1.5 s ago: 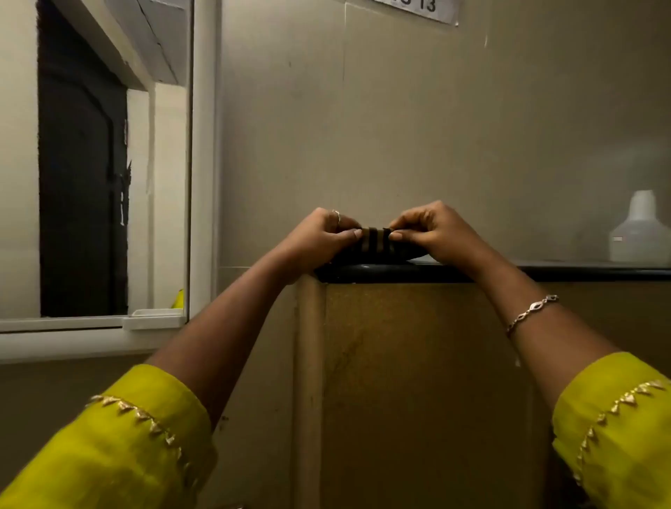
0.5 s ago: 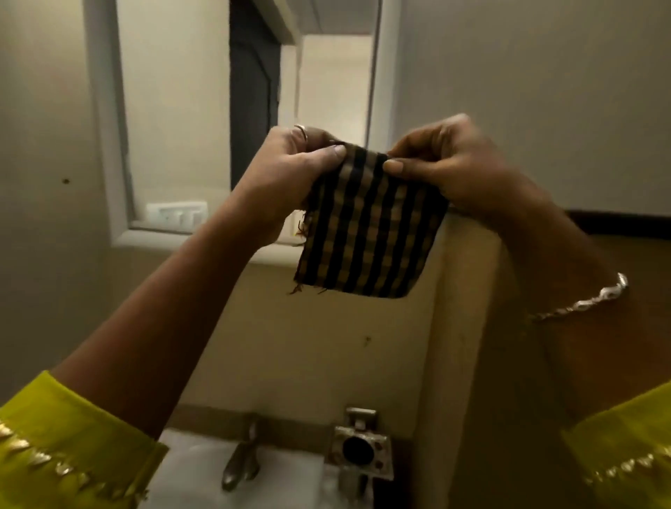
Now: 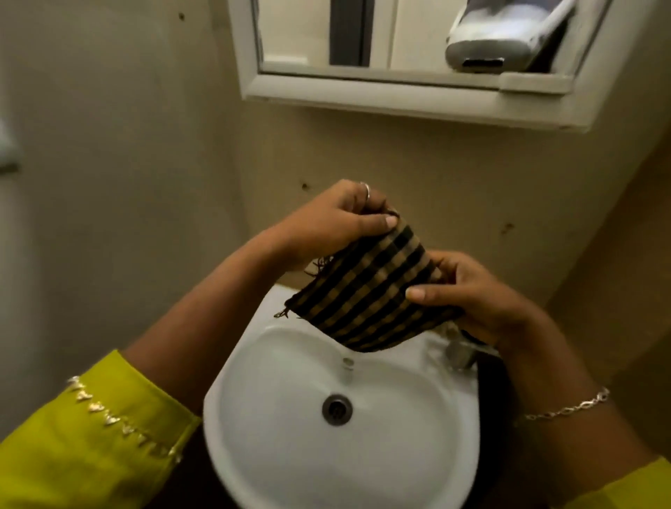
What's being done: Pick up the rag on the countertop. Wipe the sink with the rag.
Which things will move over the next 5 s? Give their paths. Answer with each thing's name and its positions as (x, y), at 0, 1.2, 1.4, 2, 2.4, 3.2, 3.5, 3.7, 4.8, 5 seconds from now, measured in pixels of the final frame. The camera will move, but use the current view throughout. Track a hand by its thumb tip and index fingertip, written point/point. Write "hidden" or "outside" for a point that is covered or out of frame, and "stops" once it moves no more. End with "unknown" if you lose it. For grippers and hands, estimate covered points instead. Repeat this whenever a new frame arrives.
black and beige checkered rag: (367, 289) (318, 322) (317, 320) (314, 313) (320, 321) (276, 299) (263, 303) (261, 310) (291, 312) (252, 324)
left hand: (394, 213)/(402, 230) (237, 393)/(221, 353) (238, 403)/(223, 360) (238, 392)/(224, 352) (238, 398)/(225, 356) (239, 367)/(220, 338) (235, 364)/(219, 339) (233, 364)/(220, 340) (228, 365)/(216, 345) (229, 365)/(218, 346)
right hand: (409, 303)/(385, 278) (319, 342)/(323, 319) (313, 337)/(319, 311) (301, 309)/(326, 311) (308, 335)/(330, 317) (262, 305)/(276, 290) (243, 310)/(247, 299) (244, 317)/(252, 309) (269, 325)/(288, 312) (237, 334)/(242, 321)

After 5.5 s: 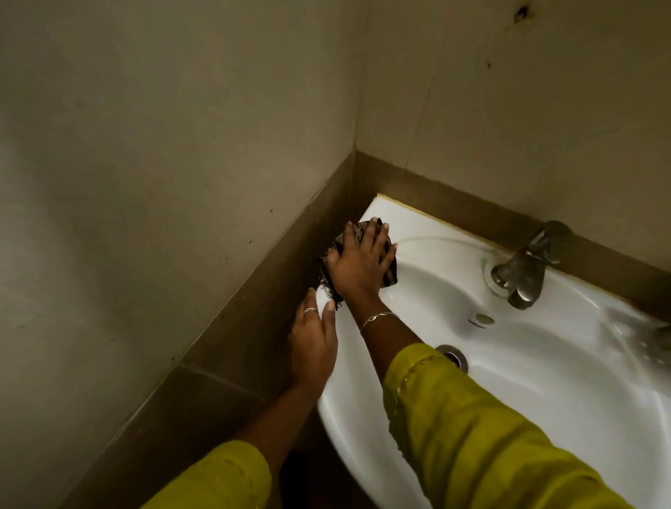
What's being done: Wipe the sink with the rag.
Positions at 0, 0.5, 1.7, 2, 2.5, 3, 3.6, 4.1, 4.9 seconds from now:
black and beige checkered rag: (359, 257) (338, 284) (341, 417) (370, 464) outside outside outside outside (651, 428)
left hand: (329, 301)/(312, 287) (290, 298)/(317, 297) (347, 349)/(298, 318) (352, 360)/(305, 321) (368, 374)/(353, 348) (377, 380)/(357, 346) (365, 373)/(351, 347) (363, 371)/(352, 350) (362, 377)/(349, 360)
right hand: (335, 246)/(352, 219) (305, 287)/(331, 251) (324, 441)/(318, 384) (360, 499)/(347, 429) outside outside outside/(598, 484) outside/(644, 484) (623, 452)/outside

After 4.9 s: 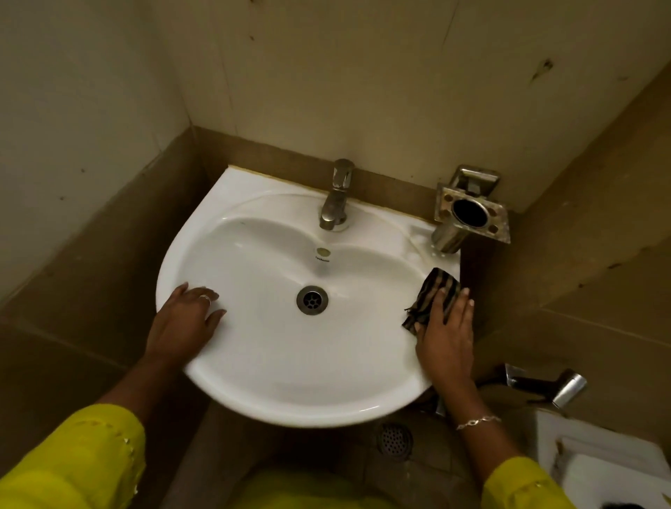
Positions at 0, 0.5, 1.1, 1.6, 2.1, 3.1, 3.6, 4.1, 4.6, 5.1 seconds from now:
black and beige checkered rag: (434, 300) (427, 260) (409, 232) (362, 237) (299, 217) (238, 221) (229, 219) (233, 228) (210, 257) (194, 288)
left hand: (217, 315)/(209, 306) (221, 308)/(211, 306) (218, 306)/(212, 306) (215, 308)/(211, 305) (209, 305)/(208, 288) (202, 299)/(184, 250) unknown
right hand: (420, 323)/(445, 287) (412, 273)/(431, 245) (377, 238)/(408, 233) (333, 263)/(350, 235) (275, 234)/(291, 199) (208, 229)/(233, 217) (218, 202)/(260, 211) (222, 206)/(254, 238) (181, 237)/(229, 234) (159, 294)/(196, 266)

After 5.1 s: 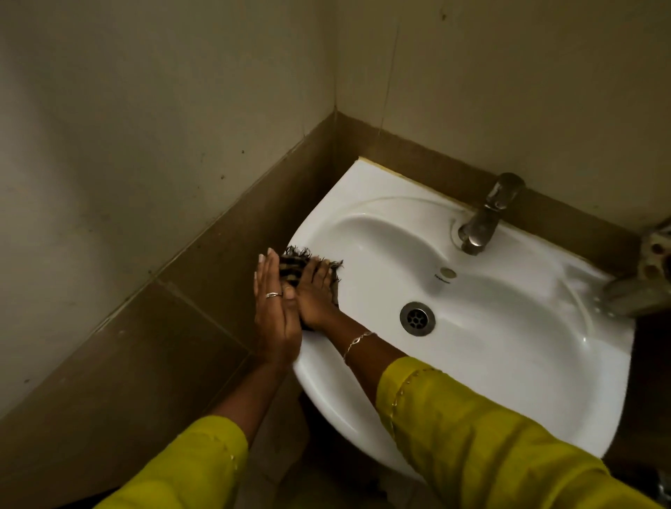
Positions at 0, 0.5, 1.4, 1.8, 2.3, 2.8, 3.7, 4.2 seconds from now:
black and beige checkered rag: (309, 281) (323, 353) (450, 442) (450, 432) (545, 394) (493, 298) (417, 272) (372, 254)
left hand: (289, 280)/(273, 250) (315, 279)/(319, 278) (320, 289)/(306, 257) (319, 289)/(306, 255) (313, 289)/(305, 257) stops
right hand: (279, 281)/(313, 258) (292, 350)/(308, 306) (429, 444)/(416, 401) (421, 429)/(422, 396) (553, 415)/(494, 376) (516, 322)/(475, 295) (423, 307)/(416, 273) (378, 271)/(370, 249)

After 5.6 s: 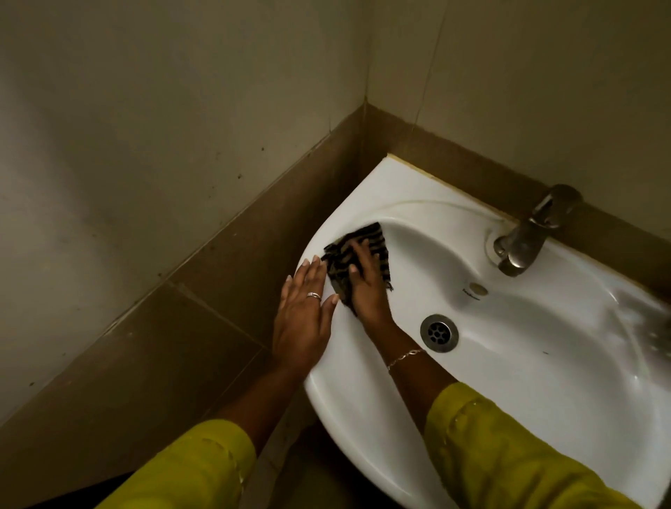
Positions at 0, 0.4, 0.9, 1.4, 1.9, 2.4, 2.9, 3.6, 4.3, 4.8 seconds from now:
black and beige checkered rag: (356, 260) (353, 270) (346, 334) (379, 408) (505, 471) (575, 384) (509, 334) (515, 333) (394, 262) (387, 265)
right hand: (352, 261)/(361, 235) (327, 255)/(359, 236) (317, 341)/(324, 295) (356, 415)/(354, 370) (472, 481)/(450, 427) (538, 399)/(541, 385) (490, 364)/(470, 327) (438, 299)/(452, 291) (366, 279)/(389, 246) (346, 252)/(376, 239)

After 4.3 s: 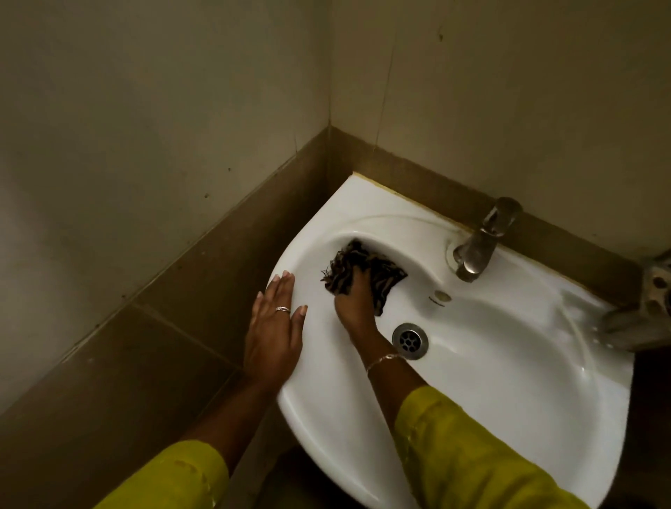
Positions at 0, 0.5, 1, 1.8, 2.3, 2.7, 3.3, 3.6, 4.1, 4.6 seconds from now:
black and beige checkered rag: (364, 274) (357, 277) (336, 287) (337, 368) (441, 416) (459, 353) (407, 401) (366, 342) (387, 327) (419, 410)
right hand: (338, 292)/(358, 260) (317, 267)/(345, 253) (334, 273)/(355, 256) (307, 372)/(312, 331) (425, 426)/(403, 393) (446, 356)/(440, 345) (385, 408)/(381, 368) (358, 359)/(343, 332) (376, 349)/(378, 313) (403, 403)/(385, 390)

